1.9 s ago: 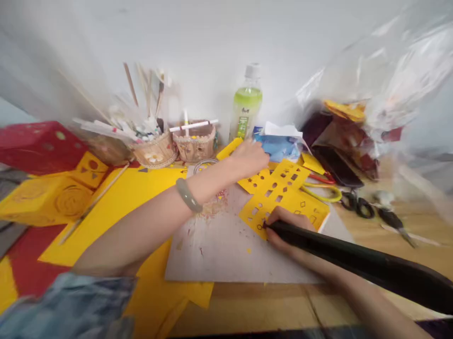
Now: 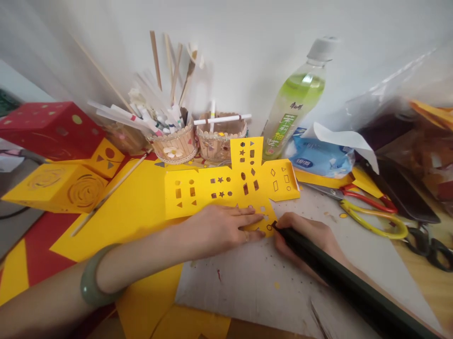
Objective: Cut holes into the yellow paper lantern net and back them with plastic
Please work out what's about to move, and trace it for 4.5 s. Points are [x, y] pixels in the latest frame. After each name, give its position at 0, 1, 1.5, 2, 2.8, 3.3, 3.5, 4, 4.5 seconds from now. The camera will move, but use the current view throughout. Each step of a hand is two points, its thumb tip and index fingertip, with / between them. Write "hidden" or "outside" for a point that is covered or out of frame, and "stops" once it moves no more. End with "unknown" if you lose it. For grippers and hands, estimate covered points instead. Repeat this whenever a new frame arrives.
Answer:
black utility knife: [347, 280] [339, 257] [333, 255] [330, 265] [338, 247] [339, 248] [338, 249] [334, 248] [338, 253]

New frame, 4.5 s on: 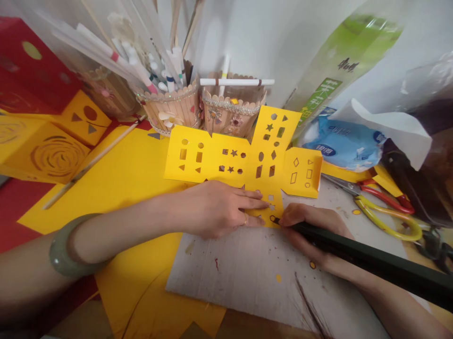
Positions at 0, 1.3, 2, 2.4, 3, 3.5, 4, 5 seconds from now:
yellow paper lantern net: [255, 167] [226, 180] [226, 179] [225, 179] [225, 179] [233, 174] [232, 174] [228, 167]
black utility knife: [365, 257] [365, 258] [364, 258] [371, 250] [371, 248] [379, 243] [379, 264] [430, 278]
left hand: [242, 219]/[262, 224] [267, 233]/[274, 215] [266, 234]/[274, 215] [265, 233]/[273, 215] [264, 233]/[272, 216] [260, 231]/[264, 221] [257, 230]/[264, 222] [265, 206]/[268, 208]
right hand: [286, 229]/[287, 233] [283, 211]/[291, 211] [283, 213]/[291, 217] [286, 211]/[292, 213] [284, 211]/[290, 209] [289, 212]/[295, 211] [285, 218]/[287, 217] [299, 210]/[301, 211]

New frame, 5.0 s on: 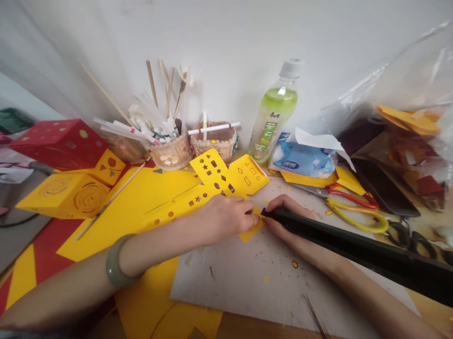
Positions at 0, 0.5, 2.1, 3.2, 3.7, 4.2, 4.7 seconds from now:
yellow paper lantern net: [214, 188] [215, 188] [221, 223] [229, 236] [230, 240] stops
black utility knife: [354, 250] [364, 248] [384, 237] [356, 242] [331, 253] [323, 252] [320, 253]
left hand: [247, 216]/[250, 218] [250, 212]/[250, 218] [242, 199]/[249, 193] [253, 239]/[262, 209] [255, 237]/[261, 208] stops
right hand: [269, 215]/[270, 215] [268, 219]/[270, 217] [281, 231]/[285, 230] [273, 215]/[277, 210] [269, 222]/[273, 220] stops

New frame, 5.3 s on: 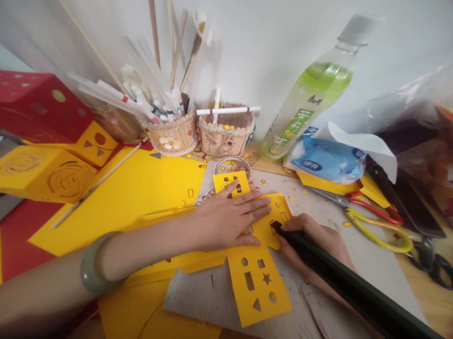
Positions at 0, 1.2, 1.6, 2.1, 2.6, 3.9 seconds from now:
black utility knife: [343, 282] [352, 292] [365, 275] [362, 282] [357, 286] [363, 286]
right hand: [281, 236]/[286, 236] [286, 246]/[291, 247] [290, 229]/[293, 228] [285, 227]/[287, 227] [284, 231]/[287, 229] [288, 241]/[293, 242]

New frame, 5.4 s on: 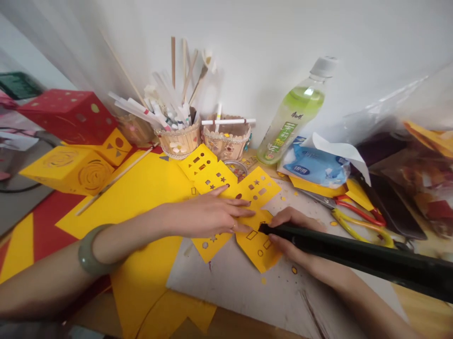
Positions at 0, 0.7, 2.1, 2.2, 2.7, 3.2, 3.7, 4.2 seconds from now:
black utility knife: [354, 254] [342, 247] [333, 269] [332, 268] [327, 267] [332, 270] [342, 272] [356, 259]
left hand: [233, 227]/[252, 235] [237, 237]/[246, 237] [238, 241]/[242, 236] [238, 241]/[243, 235] [237, 241]/[242, 235] [235, 240]/[244, 235] [235, 240]/[244, 237] [239, 242]/[248, 233]
right hand: [272, 233]/[273, 231] [265, 232]/[262, 232] [258, 243]/[254, 243] [258, 242]/[253, 242] [258, 242]/[252, 243] [263, 247]/[257, 247] [266, 246]/[262, 249] [270, 232]/[268, 232]

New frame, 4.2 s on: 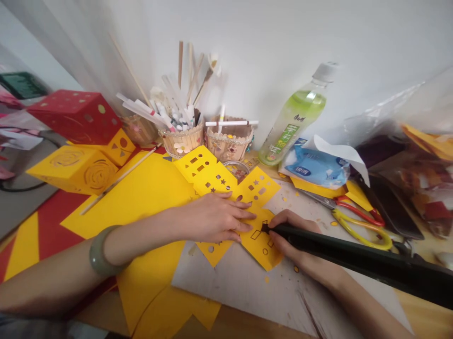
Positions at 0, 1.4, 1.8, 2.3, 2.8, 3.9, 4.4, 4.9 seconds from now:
yellow paper lantern net: [231, 196] [230, 195] [231, 196] [236, 197] [238, 199] [246, 168] [269, 183] [265, 192]
black utility knife: [357, 257] [360, 255] [362, 253] [366, 239] [369, 238] [381, 252] [382, 245] [364, 256]
left hand: [242, 241]/[251, 232] [242, 241]/[255, 227] [241, 239]/[255, 229] [253, 236]/[258, 235] [255, 210]/[258, 214] [291, 210]/[319, 204] [259, 218]/[263, 204] [246, 244]/[254, 229]
right hand: [273, 231]/[271, 231] [270, 234]/[268, 233] [272, 231]/[271, 230] [279, 220]/[279, 220] [280, 216]/[280, 215] [288, 241]/[291, 241] [285, 225]/[284, 225] [273, 223]/[273, 220]

